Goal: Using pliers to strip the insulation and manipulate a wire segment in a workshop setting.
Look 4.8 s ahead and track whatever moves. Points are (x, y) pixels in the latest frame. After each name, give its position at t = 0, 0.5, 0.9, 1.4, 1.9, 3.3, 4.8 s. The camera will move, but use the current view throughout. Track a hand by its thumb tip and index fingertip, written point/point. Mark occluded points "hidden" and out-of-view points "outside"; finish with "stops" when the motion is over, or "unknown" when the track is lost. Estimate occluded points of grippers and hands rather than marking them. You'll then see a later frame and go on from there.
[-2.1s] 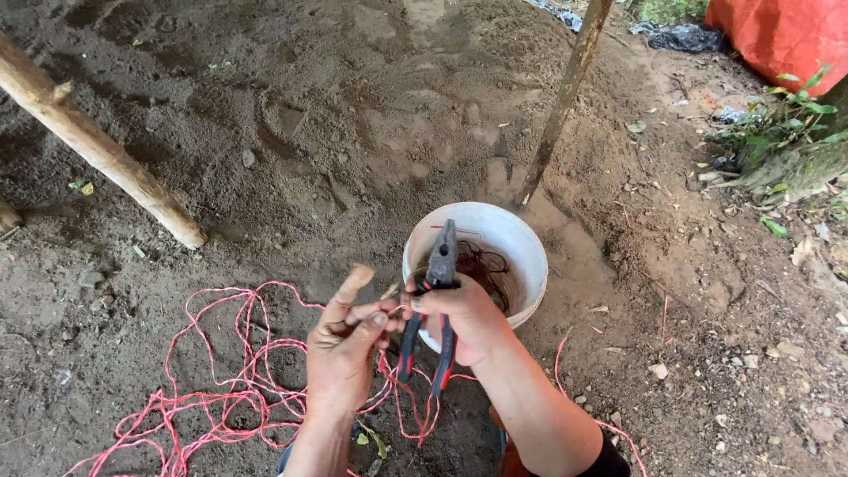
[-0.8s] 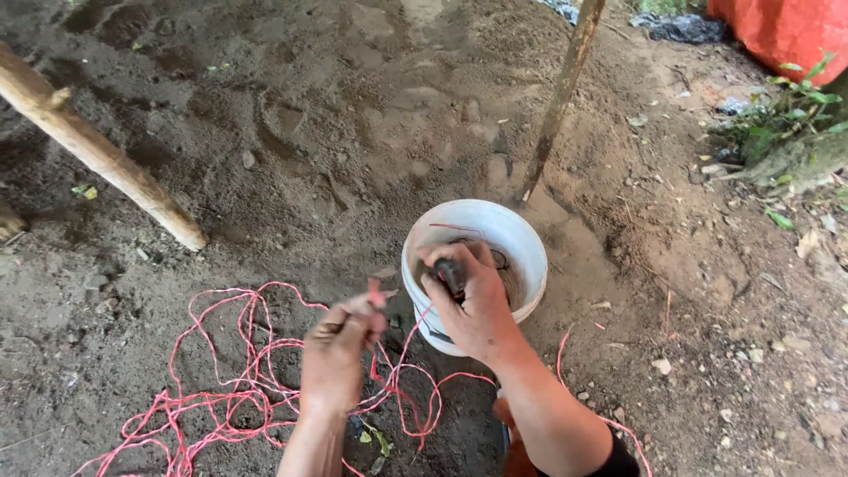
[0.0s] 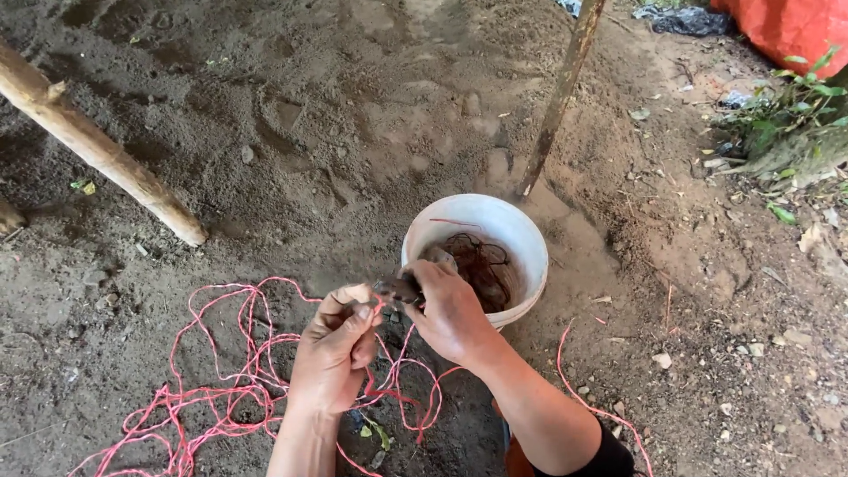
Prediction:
pliers with red and black handles: (405, 289) (408, 301) (408, 295) (409, 302) (408, 298) (410, 313) (410, 310)
left hand: (368, 311)/(365, 297) (368, 313)/(363, 295) (356, 314)/(340, 291) (370, 323)/(339, 307) (376, 321)/(350, 299) (382, 328)/(359, 284) (391, 329)/(338, 283)
right hand: (404, 305)/(408, 282) (395, 324)/(386, 301) (394, 318)/(390, 290) (410, 317)/(409, 273) (408, 311)/(410, 270) (403, 342)/(401, 329) (430, 324)/(423, 288)

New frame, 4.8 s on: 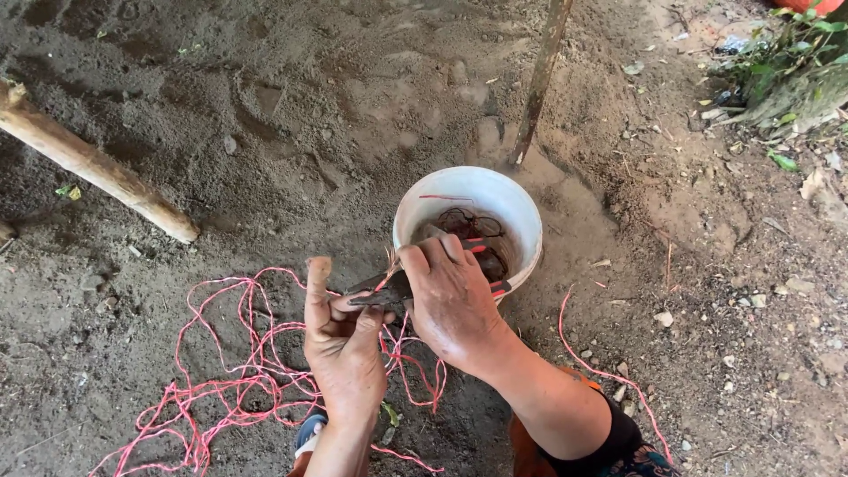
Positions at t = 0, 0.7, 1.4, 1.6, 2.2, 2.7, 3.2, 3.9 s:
long red insulated wire: (372, 297) (366, 295) (372, 299) (372, 304) (370, 314) (368, 306) (371, 307) (370, 313)
left hand: (378, 307)/(320, 265) (366, 305)/(315, 266) (372, 313)/(306, 264) (367, 317)/(325, 261) (366, 328)/(331, 263) (369, 321)/(315, 259) (377, 317)/(328, 254) (377, 325)/(340, 260)
right hand: (420, 299)/(408, 262) (406, 291)/(401, 273) (425, 289)/(395, 259) (415, 293)/(392, 262) (389, 297)/(387, 271) (395, 288)/(396, 264) (390, 299)/(384, 261) (403, 299)/(385, 271)

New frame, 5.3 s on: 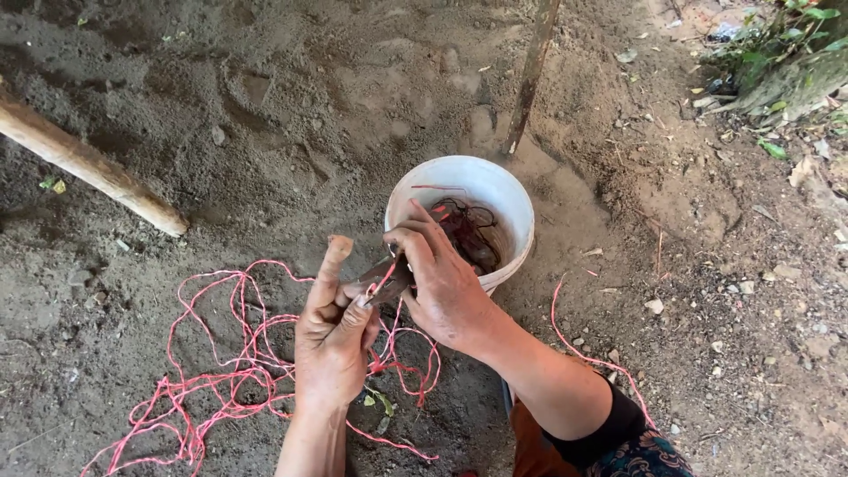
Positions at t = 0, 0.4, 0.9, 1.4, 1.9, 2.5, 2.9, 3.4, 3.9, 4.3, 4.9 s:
pliers with red and black handles: (395, 274) (393, 279) (388, 281) (391, 272) (385, 273) (393, 278) (404, 279) (397, 274) (389, 290) (428, 261) (436, 250)
long red insulated wire: (368, 294) (368, 297) (359, 301) (361, 291) (322, 298) (314, 299) (340, 294) (351, 294) (342, 289) (353, 291) (384, 294)
left hand: (370, 297)/(341, 243) (364, 298)/(343, 250) (360, 298)/(342, 253) (357, 298)/(334, 252) (318, 313)/(302, 270) (311, 313)/(293, 282) (334, 308)/(318, 275) (343, 303)/(294, 252) (327, 292)/(282, 252) (342, 296)/(298, 259) (379, 308)/(322, 254)
right hand: (403, 283)/(388, 240) (403, 290)/(379, 244) (402, 283)/(380, 246) (395, 285)/(385, 252) (393, 297)/(382, 267) (397, 296)/(391, 271) (411, 294)/(407, 262) (397, 294)/(394, 259) (384, 319)/(383, 304) (388, 283)/(390, 269) (391, 273)/(400, 255)

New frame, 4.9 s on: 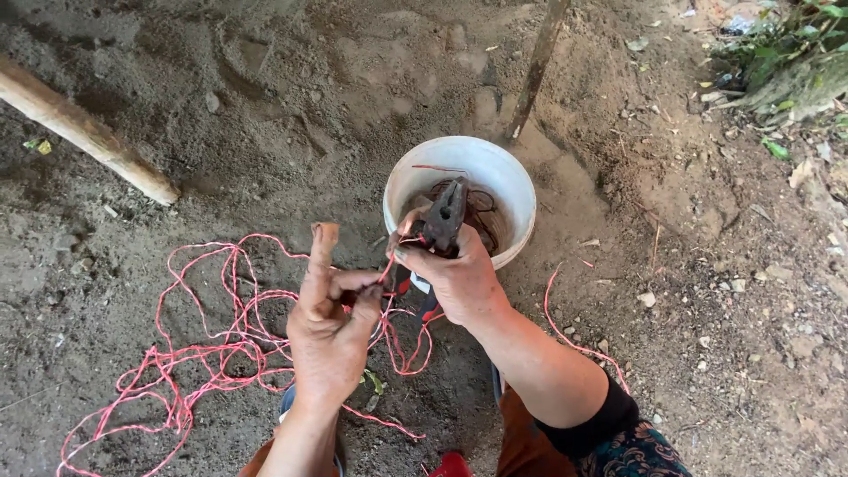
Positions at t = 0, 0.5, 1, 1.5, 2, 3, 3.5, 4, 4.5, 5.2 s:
pliers with red and black handles: (440, 232) (406, 259) (386, 264) (380, 274) (386, 266) (385, 273) (386, 274) (384, 278) (374, 275) (372, 265)
long red insulated wire: (384, 276) (339, 275) (335, 279) (353, 284) (359, 282) (359, 284) (360, 285) (357, 287) (349, 281) (325, 292)
left hand: (377, 290)/(321, 230) (335, 283)/(257, 231) (340, 287)/(258, 236) (356, 296)/(269, 234) (349, 294)/(302, 232) (358, 300)/(280, 241) (359, 301)/(285, 239) (354, 300)/(279, 240) (346, 299)/(282, 238) (322, 306)/(297, 247)
right hand: (392, 253)/(403, 236) (405, 271)/(409, 237) (391, 279)/(392, 237) (390, 284)/(382, 242) (389, 280)/(387, 245) (397, 286)/(386, 242) (404, 284)/(386, 242) (405, 282)/(389, 253) (378, 303)/(365, 272) (383, 286)/(373, 247)

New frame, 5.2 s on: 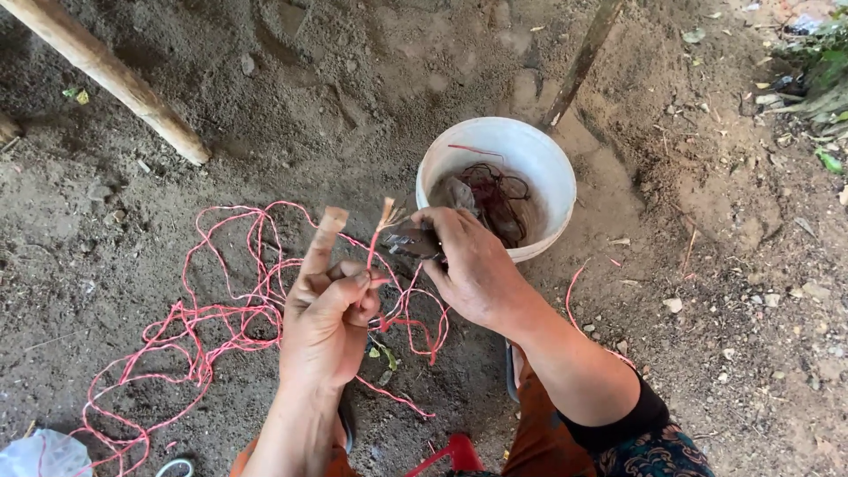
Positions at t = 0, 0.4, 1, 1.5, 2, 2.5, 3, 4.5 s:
pliers with red and black handles: (416, 241) (426, 262) (424, 279) (420, 283) (420, 281) (457, 243) (437, 245) (428, 269)
long red insulated wire: (370, 264) (388, 282) (402, 287) (403, 288) (402, 285) (367, 250) (393, 258) (406, 269)
left hand: (367, 278)/(343, 216) (385, 298)/(370, 215) (396, 299)/(389, 218) (394, 304)/(392, 219) (397, 302)/(391, 215) (366, 264)/(264, 205) (391, 270)/(290, 210) (399, 285)/(329, 209)
right hand: (424, 264)/(420, 223) (435, 273)/(420, 222) (435, 286)/(421, 240) (431, 278)/(423, 252) (438, 282)/(419, 247) (451, 269)/(447, 238) (435, 265)/(431, 238) (444, 272)/(435, 240)

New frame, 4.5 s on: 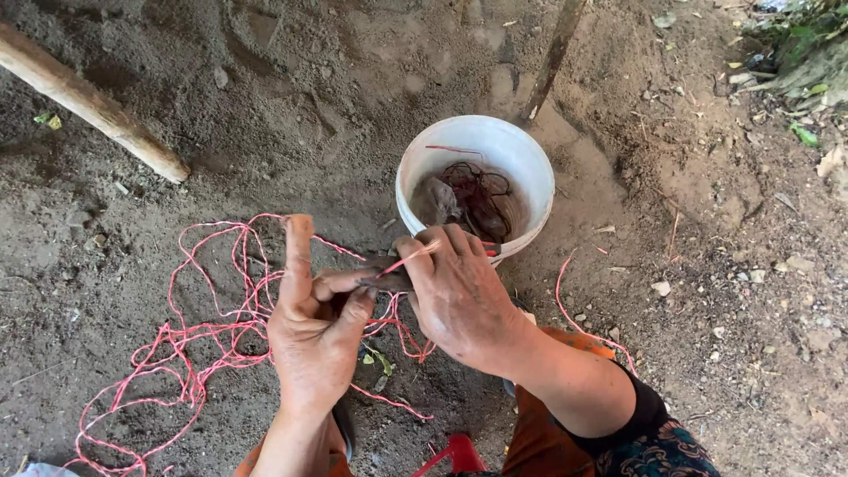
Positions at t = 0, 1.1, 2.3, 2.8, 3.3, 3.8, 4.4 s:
long red insulated wire: (378, 277) (374, 275) (381, 285) (383, 285) (387, 285) (382, 282) (356, 273)
left hand: (371, 294)/(294, 223) (368, 290)/(309, 218) (374, 302)/(341, 226) (379, 301)/(345, 225) (382, 306)/(348, 225) (374, 300)/(337, 224) (351, 282)/(295, 224)

